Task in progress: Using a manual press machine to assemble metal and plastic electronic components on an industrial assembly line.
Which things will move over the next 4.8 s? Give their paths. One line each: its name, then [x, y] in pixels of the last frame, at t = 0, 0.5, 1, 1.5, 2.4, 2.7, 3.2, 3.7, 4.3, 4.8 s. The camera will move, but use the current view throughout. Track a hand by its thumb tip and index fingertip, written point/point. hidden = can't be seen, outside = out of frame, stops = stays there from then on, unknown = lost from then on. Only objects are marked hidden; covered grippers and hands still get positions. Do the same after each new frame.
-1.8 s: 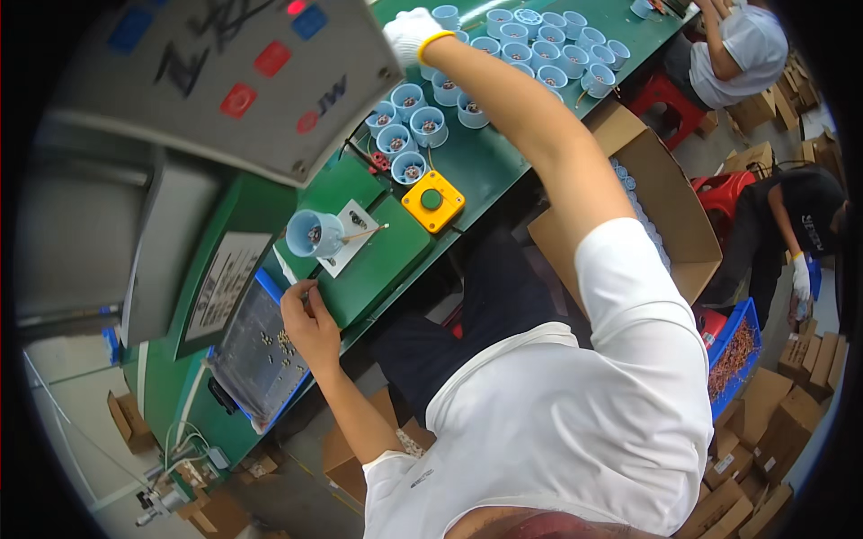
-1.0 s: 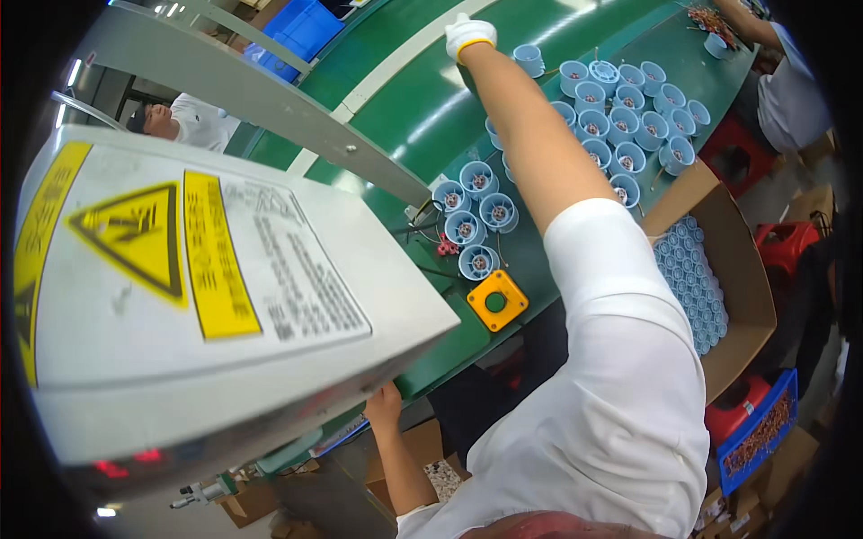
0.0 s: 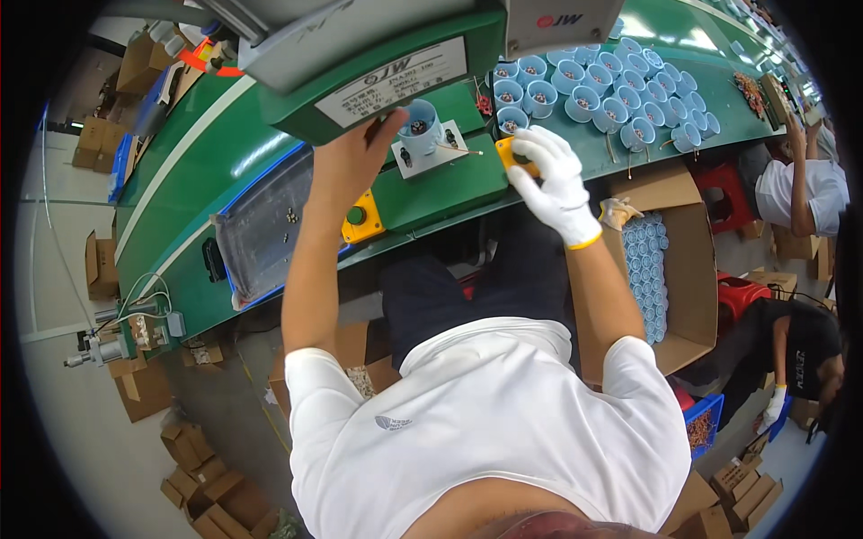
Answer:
light blue plastic cup housing: [539, 98] [539, 98] [539, 98] [539, 98] [539, 98] [539, 98] [539, 98] [539, 98] [539, 98] [551, 85]
left hand: [403, 113]/[390, 113] [421, 121]/[406, 113] [383, 178]/[371, 163] [360, 219]/[351, 221] [289, 237]/[286, 234] [282, 241]/[280, 239] [357, 224]/[353, 218] [380, 200]/[375, 195] [344, 191]/[346, 190] [335, 194]/[337, 196]
right hand: [518, 168]/[519, 146] [516, 168]/[522, 144] [523, 171]/[529, 146] [523, 157]/[523, 142] [547, 153]/[541, 136] [526, 155]/[525, 141] [402, 158]/[441, 88] [408, 144]/[415, 92] [498, 23]/[508, 25] [555, 106]/[565, 91]

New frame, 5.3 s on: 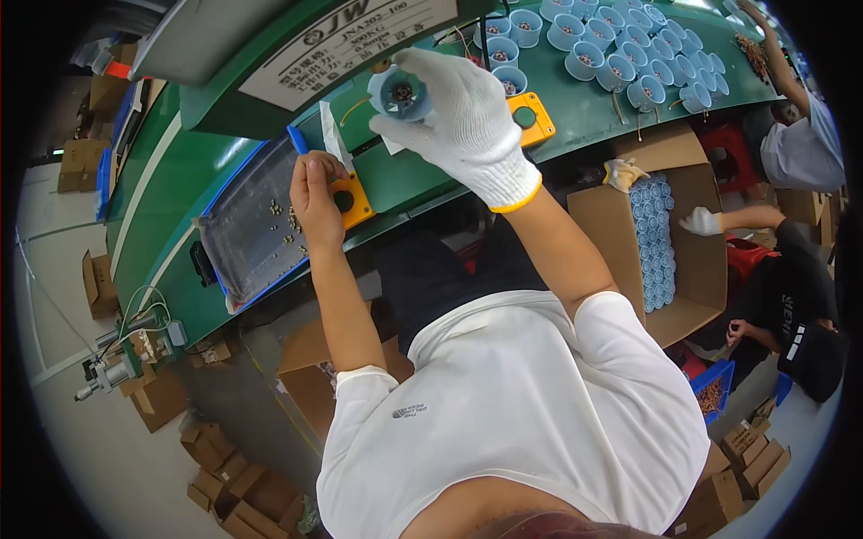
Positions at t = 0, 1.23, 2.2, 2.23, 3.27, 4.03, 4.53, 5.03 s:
left hand: [313, 158]/[327, 170] [342, 168]/[340, 164] [353, 151]/[343, 147] [354, 141]/[345, 136] [353, 199]/[341, 196] [269, 214]/[269, 213] [346, 152]/[346, 156] [256, 249]/[260, 250]
right hand: [379, 120]/[399, 62] [516, 113]/[518, 94] [531, 109]/[532, 110] [530, 110]/[532, 110] [528, 109]/[531, 111] [544, 111]/[539, 100] [541, 111]/[536, 99] [551, 106]/[560, 55]

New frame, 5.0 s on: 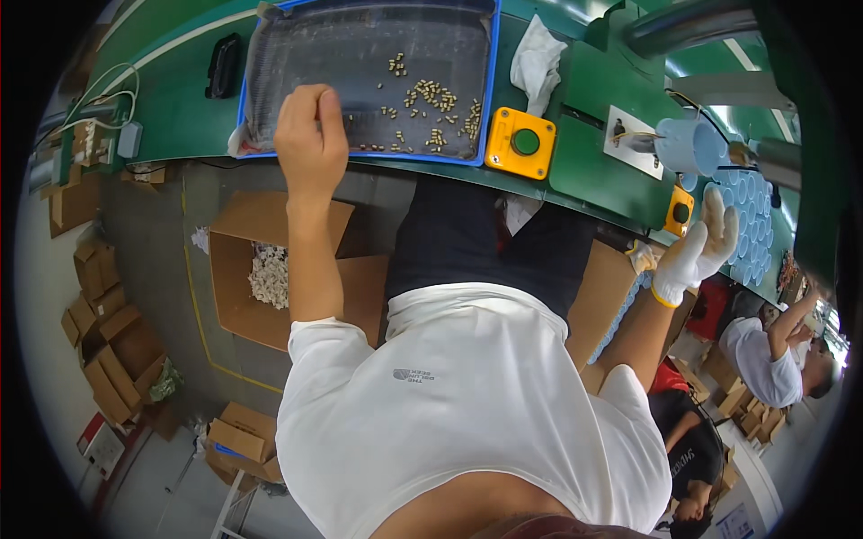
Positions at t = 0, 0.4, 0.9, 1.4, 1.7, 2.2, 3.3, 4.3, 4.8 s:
light blue plastic cup housing: [689, 146] [736, 205] hidden hidden hidden hidden hidden hidden hidden
light blue plastic cup housing: hidden hidden hidden hidden hidden [760, 228] [678, 143] stops
left hand: [337, 93]/[339, 97] [434, 112]/[431, 116] [557, 125]/[548, 127] [547, 126]/[542, 129] [554, 128]/[547, 127] [547, 126]/[543, 128] [504, 130]/[500, 125] [534, 108]/[534, 102] [636, 118]/[633, 104]
right hand: [695, 219]/[730, 203] [723, 197]/[764, 214] [738, 111]/[741, 116] [715, 138]/[719, 134] [712, 147]/[716, 137] [755, 229]/[760, 225] [676, 203]/[684, 203] [625, 351]/[627, 338] [665, 209]/[679, 198]

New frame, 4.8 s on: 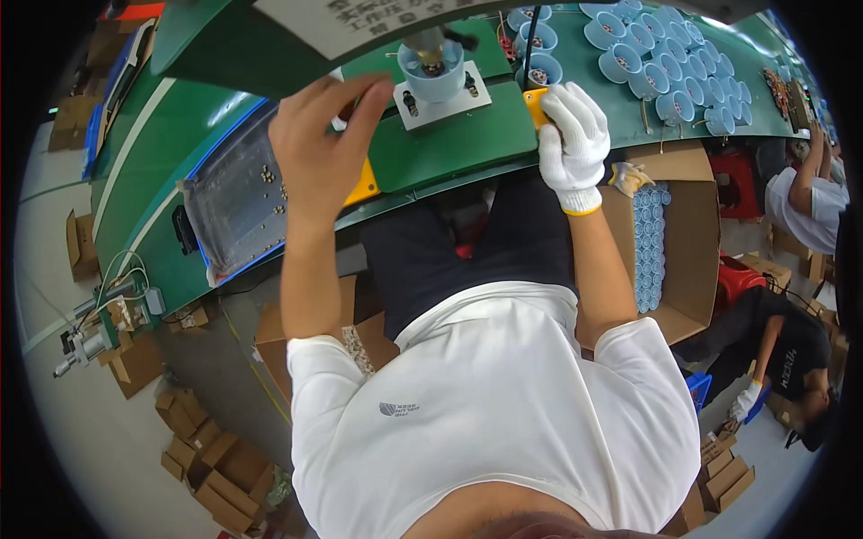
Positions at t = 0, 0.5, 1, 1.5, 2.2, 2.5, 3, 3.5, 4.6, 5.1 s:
light blue plastic cup housing: [433, 71] [433, 71] [433, 71] [433, 71] [433, 71] [433, 71] [433, 71] [433, 71] [433, 71] [600, 49]
left hand: [383, 89]/[373, 81] [422, 62]/[409, 52] [372, 106]/[365, 85] [319, 184]/[309, 176] [260, 252]/[246, 257] [261, 259]/[252, 259] [341, 195]/[339, 184] [284, 215]/[285, 210] [266, 195]/[268, 198] [270, 195]/[270, 200]
right hand: [548, 120]/[548, 99] [546, 124]/[548, 103] [551, 124]/[553, 103] [572, 115]/[564, 102] [577, 113]/[570, 102] [574, 115]/[568, 103] [563, 112]/[559, 102] [558, 123]/[558, 109] [539, 117]/[549, 97] [560, 30]/[593, 21]

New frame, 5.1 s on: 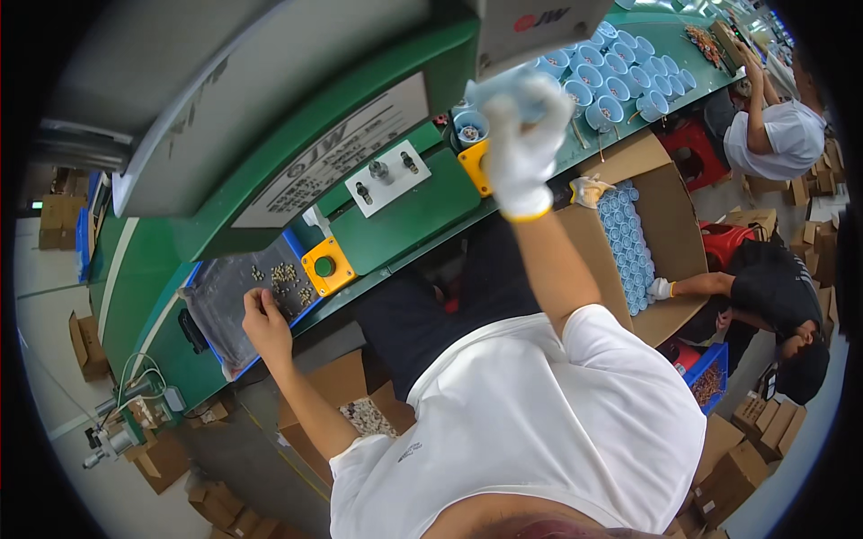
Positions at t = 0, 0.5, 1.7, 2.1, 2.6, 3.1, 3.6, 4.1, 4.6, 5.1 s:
left hand: [265, 290]/[265, 294] [265, 289]/[266, 294] [267, 288]/[267, 291] [327, 275]/[325, 272] [292, 264]/[300, 271] [296, 261]/[299, 267] [303, 253]/[303, 256] [377, 157]/[357, 154] [374, 153]/[355, 141] [339, 263]/[327, 258]
right hand: [468, 93]/[495, 72] [475, 58]/[482, 50] [367, 193]/[373, 135] [494, 173]/[495, 164] [496, 155]/[495, 139] [497, 154]/[494, 142] [496, 165]/[493, 149] [497, 161]/[493, 147] [500, 157]/[495, 143] [499, 165]/[493, 154]

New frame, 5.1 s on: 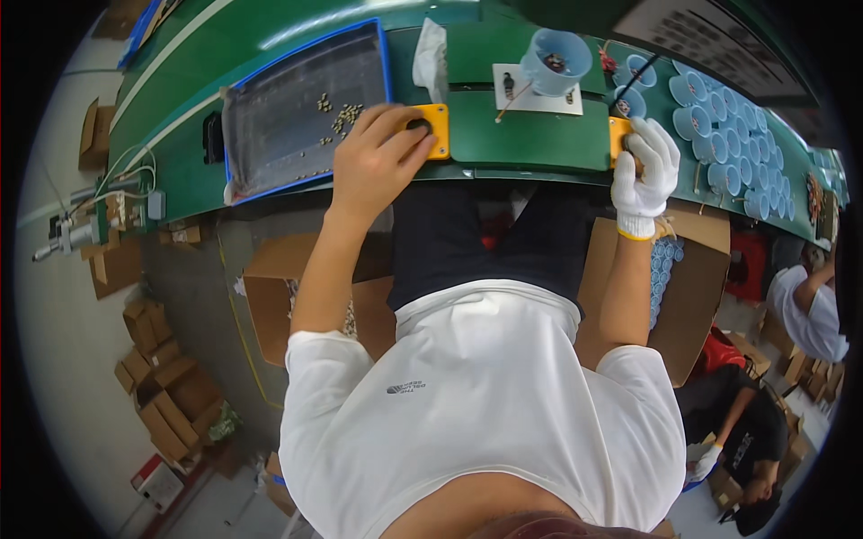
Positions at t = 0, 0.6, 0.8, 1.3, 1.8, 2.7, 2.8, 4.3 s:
light blue plastic cup housing: [554, 63] [554, 63] [554, 63] [554, 63] [623, 86] hidden hidden hidden
light blue plastic cup housing: [638, 73] [638, 73] [638, 73] [638, 73] [632, 86] [618, 117] [597, 106] [529, 65]
left hand: [426, 140]/[417, 129] [303, 160]/[300, 153] [308, 147]/[303, 145] [445, 90]/[433, 97] [440, 94]/[428, 102] [447, 96]/[436, 100] [448, 97]/[437, 101] [433, 89]/[433, 86]
right hand: [628, 151]/[631, 138] [643, 152]/[643, 135] [640, 152]/[642, 136] [630, 149]/[639, 136] [599, 75]/[634, 46] [624, 120]/[667, 88] [582, 122]/[645, 78] [636, 132]/[640, 116]

